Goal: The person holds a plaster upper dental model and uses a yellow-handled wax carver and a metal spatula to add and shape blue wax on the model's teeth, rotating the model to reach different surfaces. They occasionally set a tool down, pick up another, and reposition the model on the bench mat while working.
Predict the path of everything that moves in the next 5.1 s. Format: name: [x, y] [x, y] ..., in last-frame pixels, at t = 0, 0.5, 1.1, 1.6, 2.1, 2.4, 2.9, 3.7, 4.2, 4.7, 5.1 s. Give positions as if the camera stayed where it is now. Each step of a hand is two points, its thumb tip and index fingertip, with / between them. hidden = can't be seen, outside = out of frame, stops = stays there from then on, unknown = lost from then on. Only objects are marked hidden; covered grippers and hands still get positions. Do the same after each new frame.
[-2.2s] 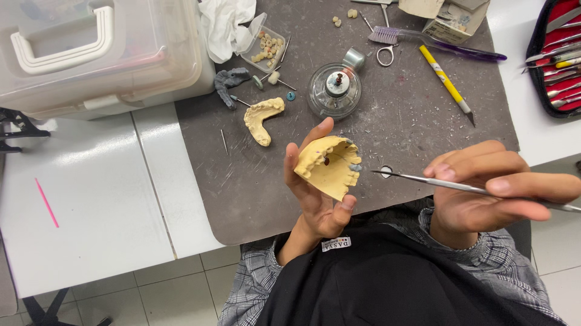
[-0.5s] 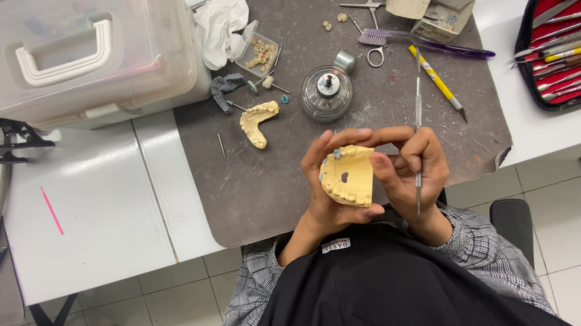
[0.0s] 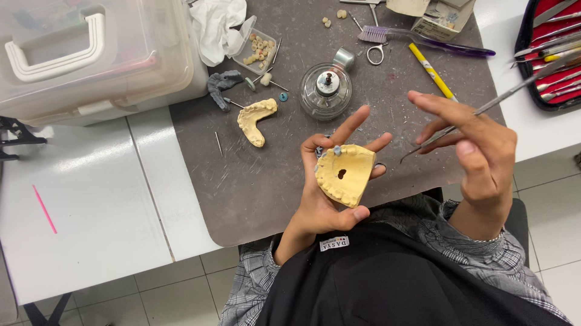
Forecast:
metal wax spatula: [490, 105] [508, 107] [421, 189] [420, 193] [419, 190] [443, 164] [441, 159] [448, 174] stops
left hand: [369, 209]/[336, 139] [372, 207]/[349, 148] [372, 205]/[338, 155] [365, 212]/[337, 153] [365, 211]/[340, 153] [367, 209]/[340, 149] [366, 201]/[337, 142] [367, 200]/[338, 146] stops
right hand: [454, 123]/[431, 107] [514, 110]/[473, 115] [377, 182]/[413, 168] [375, 189]/[406, 178] [374, 185]/[402, 176] [416, 174]/[413, 153] [383, 160]/[384, 145] [378, 167]/[377, 158] [374, 163]/[382, 152] [376, 163]/[386, 152] [378, 161]/[387, 153]

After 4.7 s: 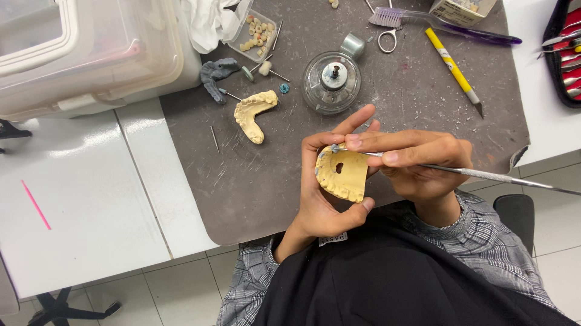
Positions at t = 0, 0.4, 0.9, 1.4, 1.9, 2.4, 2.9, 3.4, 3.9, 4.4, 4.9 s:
metal wax spatula: [458, 170] [458, 172] [455, 177] [455, 181] [457, 176] [459, 170] [457, 186] stops
right hand: [381, 160]/[392, 149] [383, 158]/[394, 149] [383, 156]/[391, 153] [384, 161]/[391, 154] [378, 159]/[391, 151] [393, 160]/[399, 150] [382, 170]/[390, 162] [383, 168]/[394, 157] [381, 163]/[397, 153] [382, 164]/[393, 156] [387, 162]/[392, 157]

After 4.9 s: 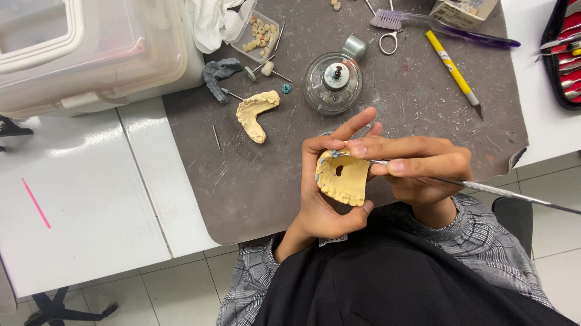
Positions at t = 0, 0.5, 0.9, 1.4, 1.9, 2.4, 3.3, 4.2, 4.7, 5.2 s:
yellow plaster upper dental model: [342, 175] [343, 173] [345, 164] [344, 170] [344, 175] [337, 183] [334, 182] [332, 180] stops
metal wax spatula: [459, 182] [460, 175] [441, 115] [409, 111] stops
yellow-handled wax carver: [454, 73] [454, 73] [454, 73] [463, 68] [480, 161] [426, 181] [411, 188] [409, 188] [409, 189] [407, 193]
left hand: [369, 201]/[343, 148] [368, 199]/[344, 144] [365, 195]/[341, 134] [373, 195]/[347, 132] [346, 218]/[347, 143] [339, 178]/[357, 155] [349, 174]/[359, 160] [346, 169]/[357, 157] stops
right hand: [387, 162]/[393, 157] [400, 167]/[406, 151] [435, 149]/[445, 129] [477, 86]/[491, 86] [426, 161]/[440, 140] [399, 192]/[418, 174] [386, 202]/[403, 189] [385, 200]/[399, 187] [383, 196]/[395, 186] [379, 199]/[395, 189]

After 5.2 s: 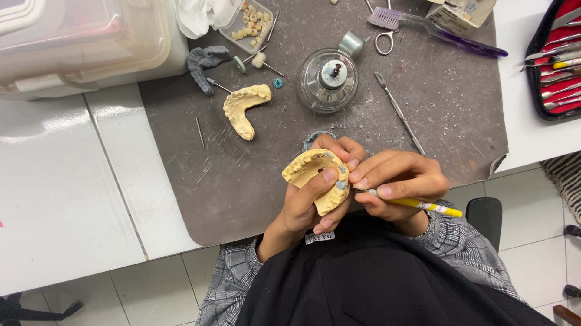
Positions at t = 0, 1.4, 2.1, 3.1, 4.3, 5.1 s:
yellow-handled wax carver: [406, 201] [408, 197] [413, 181] [418, 193] [403, 194] [414, 188]
left hand: [330, 169]/[343, 158] [331, 166]/[343, 157] [332, 173]/[323, 149] [337, 171]/[327, 154] [328, 166]/[319, 148] [325, 164]/[312, 144]
right hand: [365, 200]/[381, 190] [367, 196]/[379, 187] [379, 177]/[400, 159] [369, 188]/[387, 174] [363, 183]/[385, 172] [357, 170]/[380, 163]

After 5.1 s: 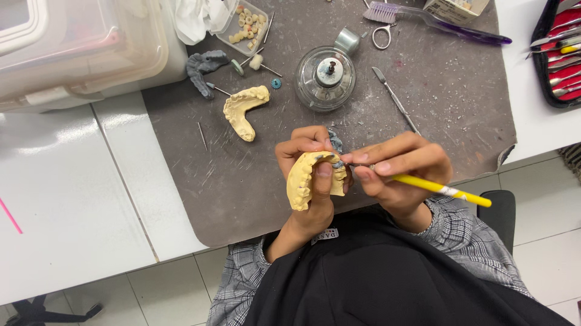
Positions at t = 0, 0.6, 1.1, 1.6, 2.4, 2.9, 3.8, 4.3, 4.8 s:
yellow-handled wax carver: [419, 183] [414, 195] [415, 193] [414, 196] [414, 195] [415, 194] [416, 202] stops
right hand: [360, 167]/[383, 159] [353, 171]/[374, 170] [352, 171]/[373, 170] [350, 170]/[372, 169] [350, 171]/[370, 170] [351, 173]/[371, 169] [348, 176]/[370, 177] stops

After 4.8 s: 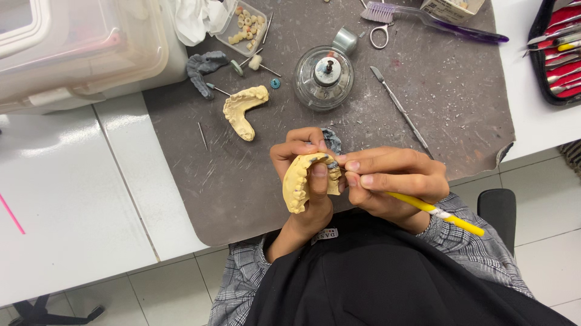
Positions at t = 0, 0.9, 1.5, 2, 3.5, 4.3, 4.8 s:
yellow plaster upper dental model: [310, 179] [308, 180] [304, 170] [300, 160] [308, 160] [295, 172] [304, 160]
yellow-handled wax carver: [414, 202] [412, 198] [428, 179] [439, 82] [405, 93] stops
purple toothbrush: [435, 22] [435, 22] [435, 22] [435, 22] [410, 130] [468, 65] [443, 62]
left hand: [322, 163]/[308, 146] [321, 165]/[306, 146] [316, 160]/[307, 141] [307, 149]/[304, 132] [318, 144]/[317, 132] [298, 158]/[297, 143] [273, 185]/[287, 129]
right hand: [345, 174]/[367, 176] [345, 175]/[367, 174] [367, 156]/[391, 149] [429, 100]/[448, 111] [399, 130]/[405, 120] [473, 70]/[475, 73] [428, 112]/[442, 106]

